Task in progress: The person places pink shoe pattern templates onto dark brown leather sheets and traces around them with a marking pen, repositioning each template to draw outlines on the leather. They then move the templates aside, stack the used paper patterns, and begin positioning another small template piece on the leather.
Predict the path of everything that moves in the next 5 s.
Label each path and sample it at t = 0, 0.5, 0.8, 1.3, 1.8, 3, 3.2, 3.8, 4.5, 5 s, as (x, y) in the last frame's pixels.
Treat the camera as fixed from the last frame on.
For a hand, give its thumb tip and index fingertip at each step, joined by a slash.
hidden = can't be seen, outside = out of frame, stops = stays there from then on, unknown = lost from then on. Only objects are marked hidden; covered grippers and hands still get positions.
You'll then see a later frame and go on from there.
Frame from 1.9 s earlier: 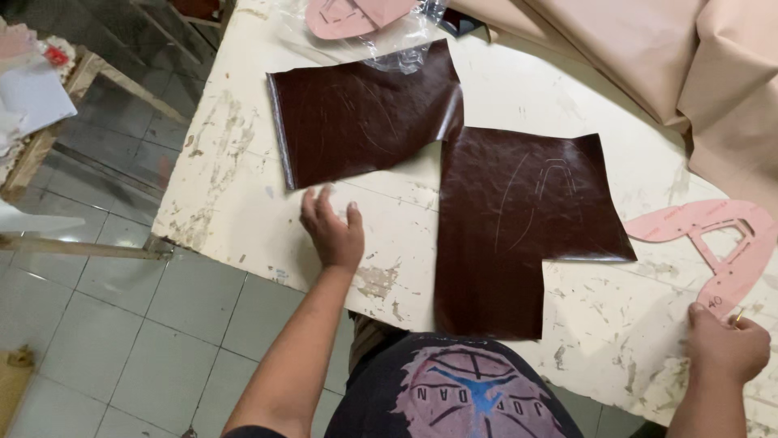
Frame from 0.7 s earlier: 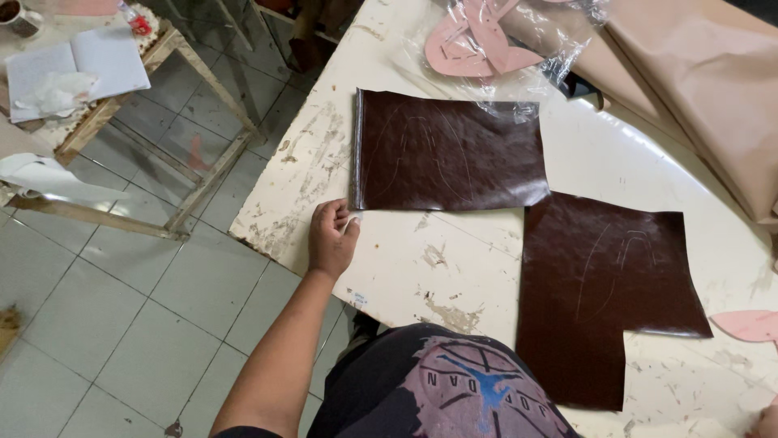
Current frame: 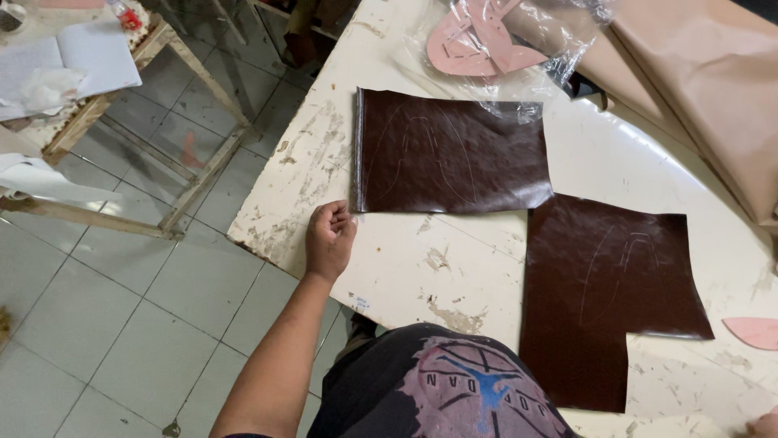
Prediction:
pink A-shaped shoe template marked 40: (756, 332) (754, 358) outside hidden hidden (419, 149) stops
left hand: (353, 219)/(344, 203) (346, 227)/(340, 212) (333, 224)/(331, 216) (336, 208)/(334, 208) (359, 190)/(359, 183) (382, 194)/(385, 157) stops
right hand: (716, 401)/(730, 395) outside/(735, 433) outside unknown

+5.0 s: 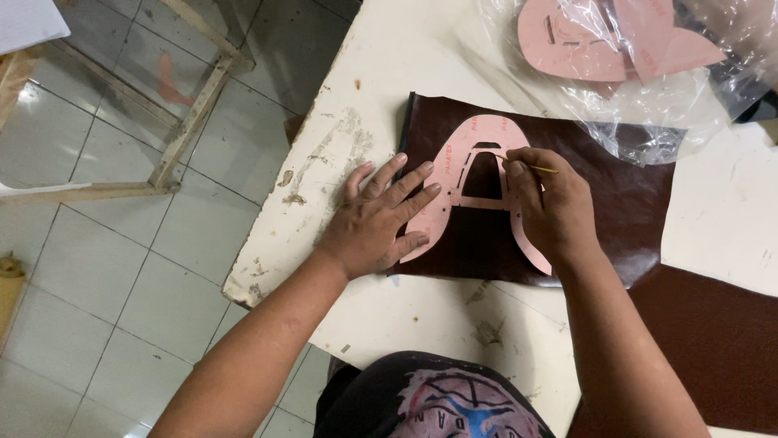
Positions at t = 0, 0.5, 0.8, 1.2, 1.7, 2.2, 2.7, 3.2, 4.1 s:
pink A-shaped shoe template marked 40: (479, 180) (471, 178) (461, 176) (490, 199) (529, 287) (470, 311) (436, 350) (466, 269) (504, 96)
left hand: (426, 240)/(436, 190) (425, 240)/(438, 190) (423, 238)/(439, 189) (430, 254)/(442, 195) (385, 314)/(369, 273) (357, 332)/(352, 302) (350, 323)/(347, 298) (363, 323)/(359, 292) (298, 267)/(323, 244)
right hand: (513, 167)/(513, 157) (493, 159)/(493, 153) (476, 177)/(476, 171) (545, 215)/(554, 211) (563, 320)/(556, 316) (506, 335)/(506, 311) (486, 376)/(477, 356) (518, 321)/(511, 308) (498, 177)/(501, 166)

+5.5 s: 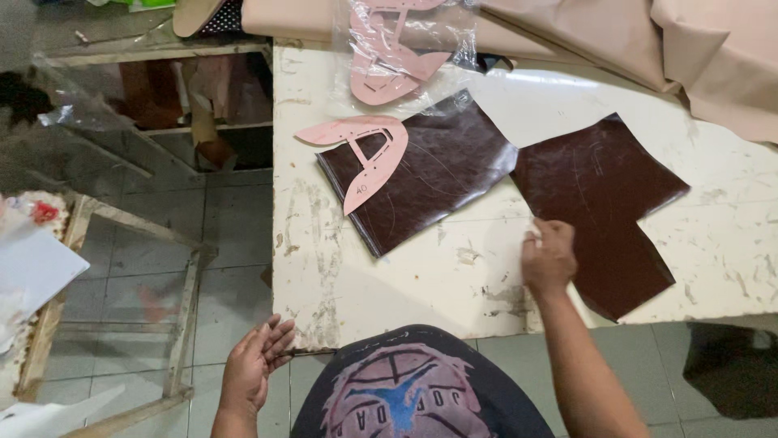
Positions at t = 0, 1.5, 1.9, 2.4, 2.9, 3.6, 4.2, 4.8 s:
clear plastic bag of pink templates: (399, 51) (399, 51) (399, 51) (411, 27) (498, 134) (495, 173) (476, 173) (468, 186)
left hand: (262, 326)/(278, 319) (309, 305)/(310, 311) (305, 301)/(308, 316) (308, 308)/(310, 324) (323, 288)/(321, 292) (396, 227)/(367, 218) (396, 223)/(386, 200) (398, 226)/(390, 213)
right hand: (530, 240)/(533, 227) (657, 243)/(660, 253) (530, 163)/(530, 161) (454, 24)/(455, 27) (510, 224)/(499, 230) (600, 203)/(579, 201) (473, 179)/(489, 140) (449, 174)/(466, 149)

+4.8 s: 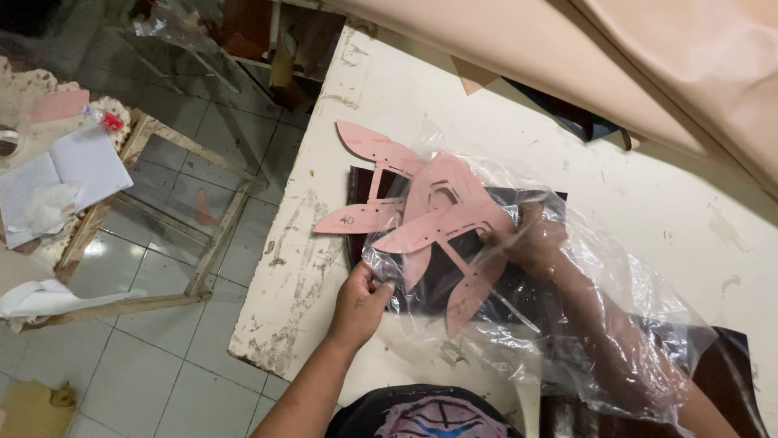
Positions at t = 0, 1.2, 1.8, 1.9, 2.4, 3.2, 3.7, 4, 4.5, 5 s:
pink A-shaped shoe template marked 40: (379, 183) (379, 183) (379, 183) (379, 183) (379, 183) (385, 185) (393, 140) stops
clear plastic bag of pink templates: (498, 268) (504, 305) (490, 306) (484, 307) (517, 304) (563, 118) stops
stack of small pink pattern pieces: hidden hidden hidden hidden hidden (702, 179) (550, 237) (514, 217) (496, 214) (521, 205)
small pink notched pattern piece: hidden hidden hidden hidden hidden hidden hidden hidden (516, 204) (532, 202)
left hand: (392, 284)/(393, 264) (403, 313)/(407, 310) (358, 268)/(355, 249) (366, 268)/(369, 247) (353, 253)/(362, 246) (389, 236)/(386, 209) (394, 192)/(398, 162) (349, 260)/(337, 230) (363, 297)/(355, 255) (359, 290)/(363, 258)
right hand: (485, 240)/(524, 216) (471, 233)/(474, 227) (420, 244)/(425, 239) (429, 252)/(430, 249) (507, 246)/(503, 247) (731, 192)/(727, 189) (581, 243)/(577, 230) (547, 246)/(573, 232) (502, 242)/(543, 211) (506, 240)/(531, 205)

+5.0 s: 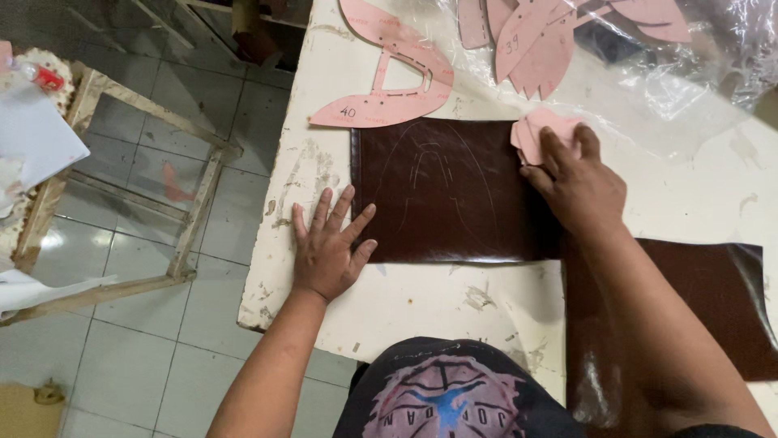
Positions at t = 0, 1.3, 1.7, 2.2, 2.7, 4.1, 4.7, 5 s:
dark brown leather sheet: (569, 249) (545, 260) (548, 225) (545, 219) stops
stack of small pink pattern pieces: (539, 136) (652, 184) stops
small pink notched pattern piece: (557, 129) (708, 201) stops
left hand: (373, 242)/(373, 208) (509, 318)/(520, 279) (526, 247)/(537, 201) (502, 221)/(509, 192) (491, 221)/(498, 190) (438, 227)/(428, 191) stops
right hand: (525, 175)/(549, 136) (734, 310)/(745, 303) (650, 400)/(692, 389) (673, 382)/(684, 385) (677, 385)/(686, 388) stops

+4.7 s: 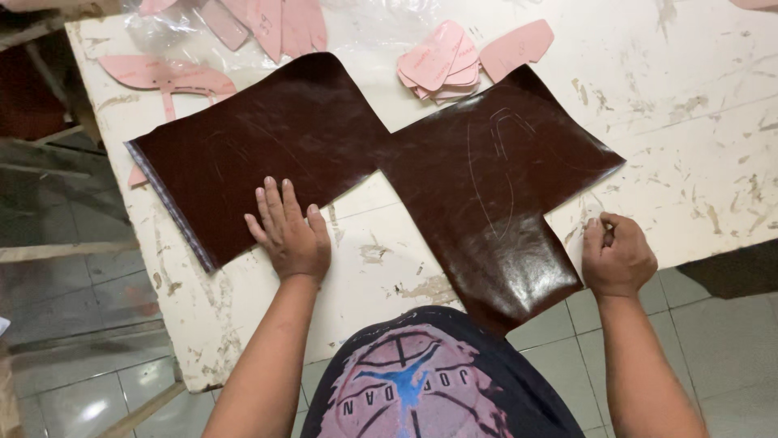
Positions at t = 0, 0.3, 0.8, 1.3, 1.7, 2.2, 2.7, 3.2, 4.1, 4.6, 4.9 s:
bunch of rounded pink pattern pieces: hidden hidden hidden hidden (466, 25) outside (541, 19) (538, 17) (573, 8) stops
small pink notched pattern piece: hidden hidden hidden hidden hidden hidden hidden hidden (536, 27) (562, 21) (373, 131)
left hand: (312, 210)/(283, 183) (313, 210)/(284, 183) (317, 209)/(285, 183) (319, 208)/(287, 182) (321, 210)/(292, 192) (320, 212)/(293, 194) (320, 213)/(293, 195) (319, 213)/(292, 195) (320, 213)/(293, 194) (313, 212)/(289, 193) (295, 170)/(281, 151)
right hand: (597, 222)/(603, 224) (597, 223)/(605, 224) (608, 216)/(614, 221) (450, 83)/(487, 37) (481, 22)/(501, 6) outside (596, 51)/(580, 39) (569, 24)/(586, 4) (530, 62)/(565, 24) (548, 34)/(565, 30) (391, 118)/(393, 114)

